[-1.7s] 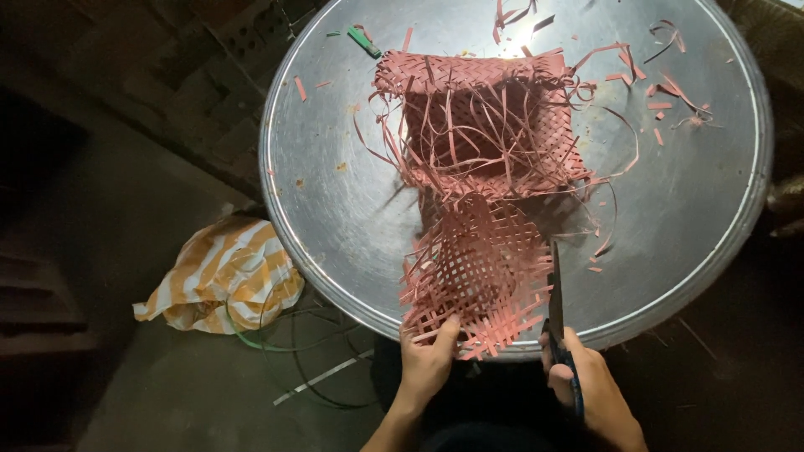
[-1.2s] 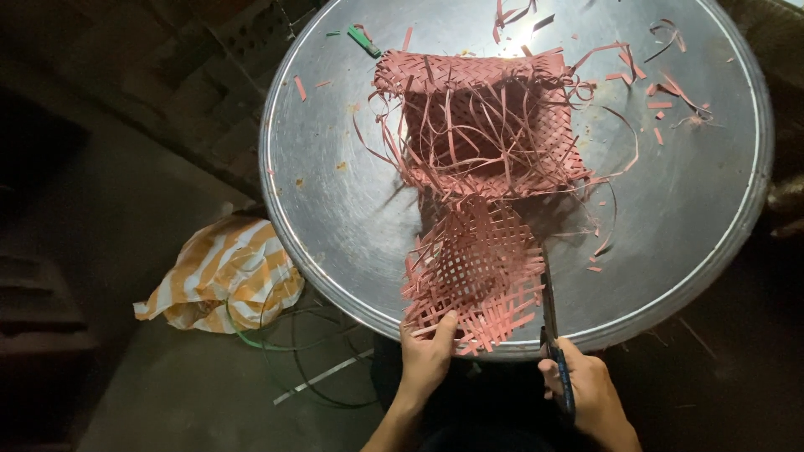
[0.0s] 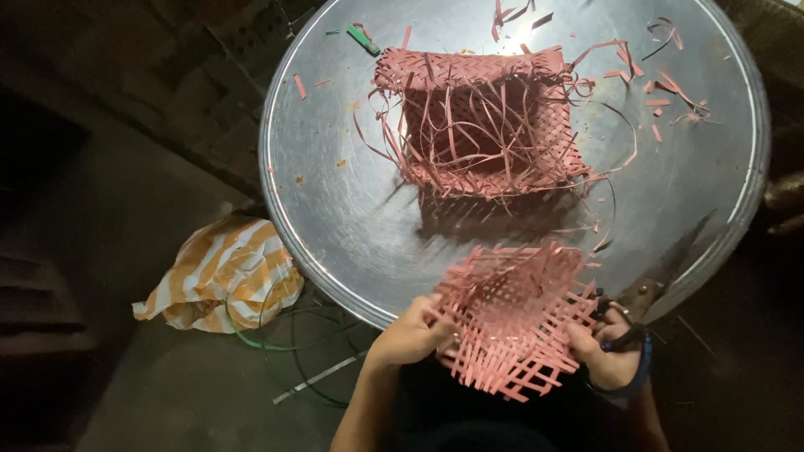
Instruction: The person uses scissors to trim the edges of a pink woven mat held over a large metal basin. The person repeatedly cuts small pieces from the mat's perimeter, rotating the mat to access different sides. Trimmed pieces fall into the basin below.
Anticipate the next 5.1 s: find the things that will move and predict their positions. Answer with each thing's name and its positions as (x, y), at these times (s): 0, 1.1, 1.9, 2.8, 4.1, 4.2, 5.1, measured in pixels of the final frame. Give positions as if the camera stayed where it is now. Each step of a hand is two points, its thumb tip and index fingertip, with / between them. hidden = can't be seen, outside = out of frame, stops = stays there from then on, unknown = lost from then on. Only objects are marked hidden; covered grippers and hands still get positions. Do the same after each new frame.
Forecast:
small pink open-weave mat: (515, 320) (461, 254) (466, 263) (466, 272) (463, 281) (458, 265) (513, 330)
large blue-handled scissors: (638, 301) (571, 328) (556, 329) (553, 326) (563, 336) (569, 334) (613, 301)
left hand: (453, 319)/(445, 331) (444, 287)/(435, 272) (448, 298)/(435, 281) (445, 304)/(432, 292) (433, 297)/(435, 297) (430, 290)/(430, 301) (431, 306)/(458, 325)
right hand: (570, 327)/(596, 356) (585, 367)/(542, 352) (545, 356)/(539, 356) (541, 353)/(539, 356) (581, 368)/(539, 350) (593, 368)/(545, 341) (626, 367)/(586, 328)

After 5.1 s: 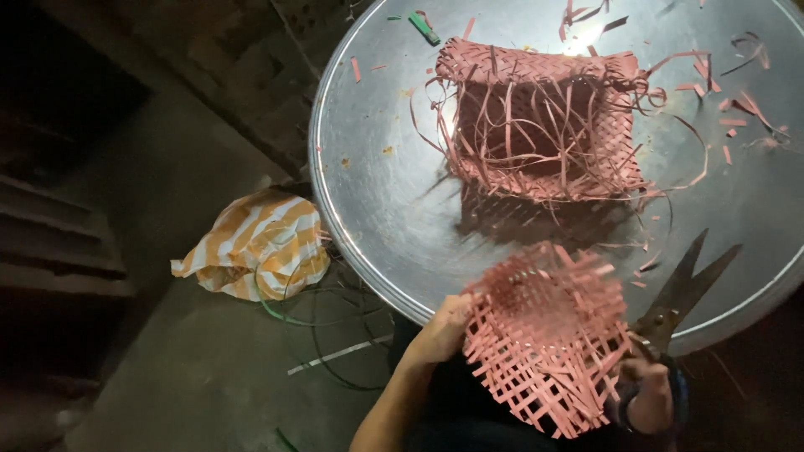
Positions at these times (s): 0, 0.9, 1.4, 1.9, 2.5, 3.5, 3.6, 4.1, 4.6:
small pink open-weave mat: (548, 339) (563, 296) (508, 277) (511, 284) (518, 285) (506, 286) (504, 285) (496, 280) (510, 290)
large blue-handled scissors: (657, 326) (652, 355) (599, 344) (593, 345) (598, 341) (600, 350) (597, 350) (590, 351) (600, 349)
left hand: (471, 301)/(493, 324) (520, 325)/(522, 312) (471, 317)/(470, 301) (476, 317)/(476, 294) (484, 317)/(489, 296) (454, 318)/(448, 308) (451, 318)/(444, 300) (442, 304)/(445, 293) (445, 297)/(468, 286)
right hand: (662, 396)/(622, 350) (581, 370)/(614, 336) (614, 386)/(566, 347) (605, 367)/(563, 346) (594, 363)/(568, 361) (612, 385)/(576, 342) (607, 386)/(573, 363) (580, 385)/(577, 380) (598, 371)/(578, 354)

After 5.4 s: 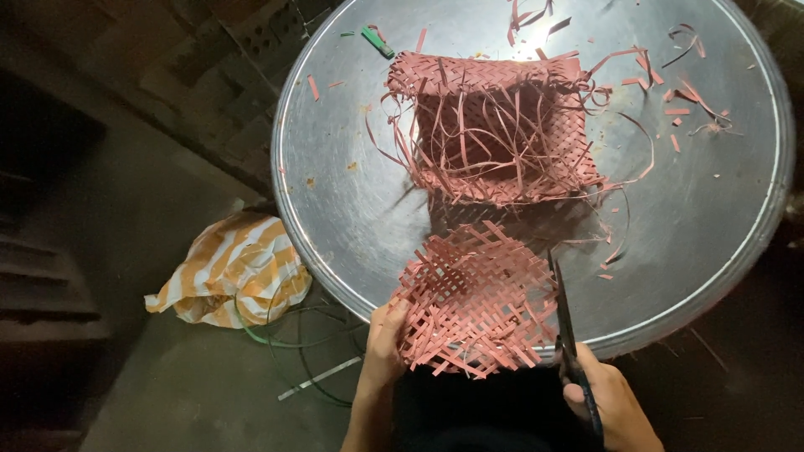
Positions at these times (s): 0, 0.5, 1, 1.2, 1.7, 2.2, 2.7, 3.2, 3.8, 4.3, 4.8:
small pink open-weave mat: (477, 301) (479, 308) (546, 307) (523, 301) (469, 285) (474, 294) (469, 291) (442, 254) (420, 248) (509, 332) (524, 290)
large blue-handled scissors: (567, 344) (602, 336) (649, 319) (632, 322) (567, 343) (559, 344) (563, 338) (581, 341) (584, 338) (621, 310) (632, 311)
left hand: (405, 304)/(395, 333) (406, 293)/(435, 292) (436, 349)/(486, 294) (504, 333)/(502, 320) (439, 302)/(436, 297) (443, 309)/(449, 310) (438, 308)/(443, 307) (432, 291)/(424, 298) (433, 293)/(404, 275) (432, 320)/(473, 287) (500, 345)/(501, 317)
right hand: (564, 377)/(557, 374) (606, 373)/(574, 336) (580, 330)/(584, 314) (576, 332)/(579, 319) (584, 375)/(540, 349) (564, 372)/(538, 357) (557, 366)/(543, 362) (587, 362)/(552, 351) (591, 357)/(559, 353) (582, 343)/(582, 326) (563, 327)/(566, 337)

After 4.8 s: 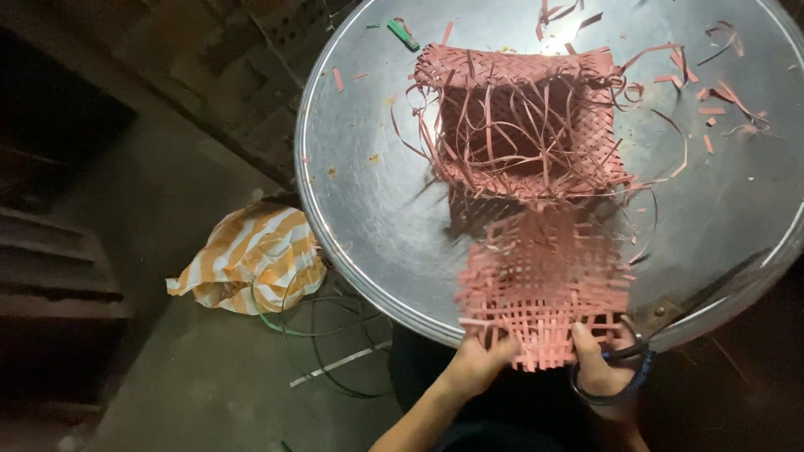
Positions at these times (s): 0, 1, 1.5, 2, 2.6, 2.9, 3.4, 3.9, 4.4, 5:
small pink open-weave mat: (544, 289) (495, 258) (488, 263) (480, 263) (490, 276) (486, 275) (489, 281) (470, 273) (487, 284) (495, 294)
large blue-handled scissors: (656, 315) (566, 330) (563, 334) (558, 335) (567, 337) (564, 335) (567, 338) (571, 336) (570, 337) (618, 324)
left hand: (519, 342)/(519, 315) (487, 304)/(468, 281) (487, 308)/(479, 291) (480, 309)/(442, 280) (482, 317)/(456, 287) (479, 316)/(468, 291) (479, 319)/(470, 294) (462, 314)/(460, 311) (467, 322)/(472, 315) (473, 332)/(468, 331)
right hand: (583, 328)/(586, 338) (573, 361)/(537, 336) (558, 358)/(537, 352) (547, 366)/(541, 358) (552, 362)/(550, 360) (551, 359)/(545, 355) (559, 356)/(553, 364) (582, 363)/(551, 344) (560, 359)/(557, 363) (625, 363)/(581, 333)

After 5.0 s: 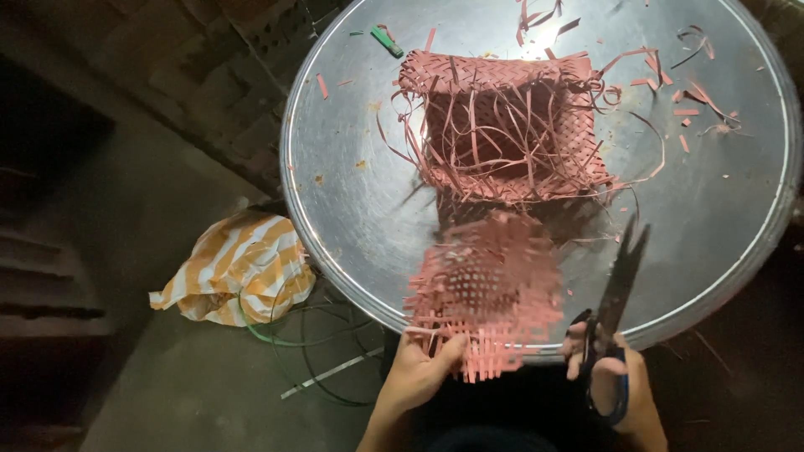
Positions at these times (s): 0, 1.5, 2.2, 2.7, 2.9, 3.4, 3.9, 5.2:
small pink open-weave mat: (485, 296) (522, 280) (465, 271) (463, 271) (461, 274) (473, 287) (475, 291) (480, 302)
large blue-handled scissors: (605, 321) (639, 333) (549, 347) (551, 339) (551, 342) (555, 335) (556, 334) (567, 339)
left hand: (464, 335)/(459, 334) (518, 356)/(516, 322) (452, 306)/(449, 282) (452, 304)/(447, 281) (450, 309)/(446, 292) (460, 315)/(468, 300) (458, 316)/(466, 295) (454, 317)/(465, 298)
right hand: (613, 360)/(570, 332) (556, 328)/(571, 316) (574, 381)/(526, 359) (546, 372)/(534, 362) (562, 378)/(532, 360) (555, 365)/(541, 352) (554, 358)/(541, 338) (584, 378)/(555, 361)

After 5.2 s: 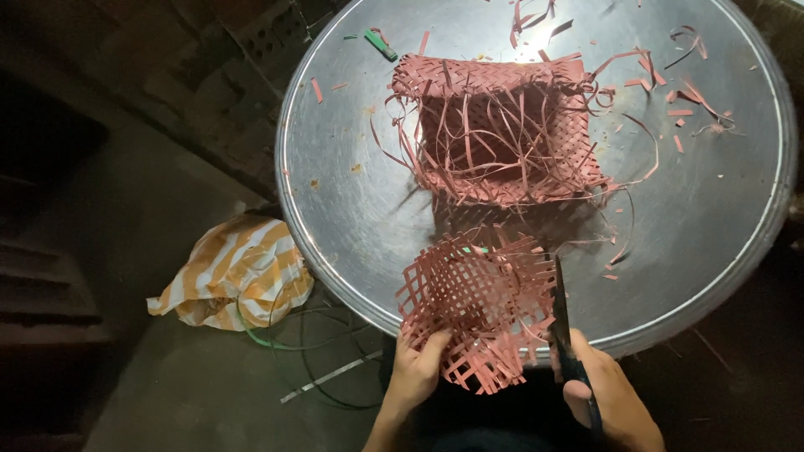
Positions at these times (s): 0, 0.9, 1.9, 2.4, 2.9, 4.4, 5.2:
small pink open-weave mat: (476, 308) (471, 304) (467, 309) (471, 314) (475, 334) (463, 330) (466, 349)
large blue-handled scissors: (564, 343) (561, 342) (570, 339) (575, 338) (568, 346) (565, 353) (564, 360)
left hand: (450, 323)/(461, 303) (442, 320)/(449, 306) (439, 322)/(445, 311) (437, 323)/(449, 315) (437, 332)/(425, 350) (418, 310)/(405, 332) (426, 318)/(399, 340)
right hand: (581, 383)/(553, 365) (580, 375)/(545, 360) (555, 373)/(565, 362) (579, 368)/(561, 347) (570, 380)/(559, 360) (569, 395)/(566, 381) (586, 405)/(571, 399)

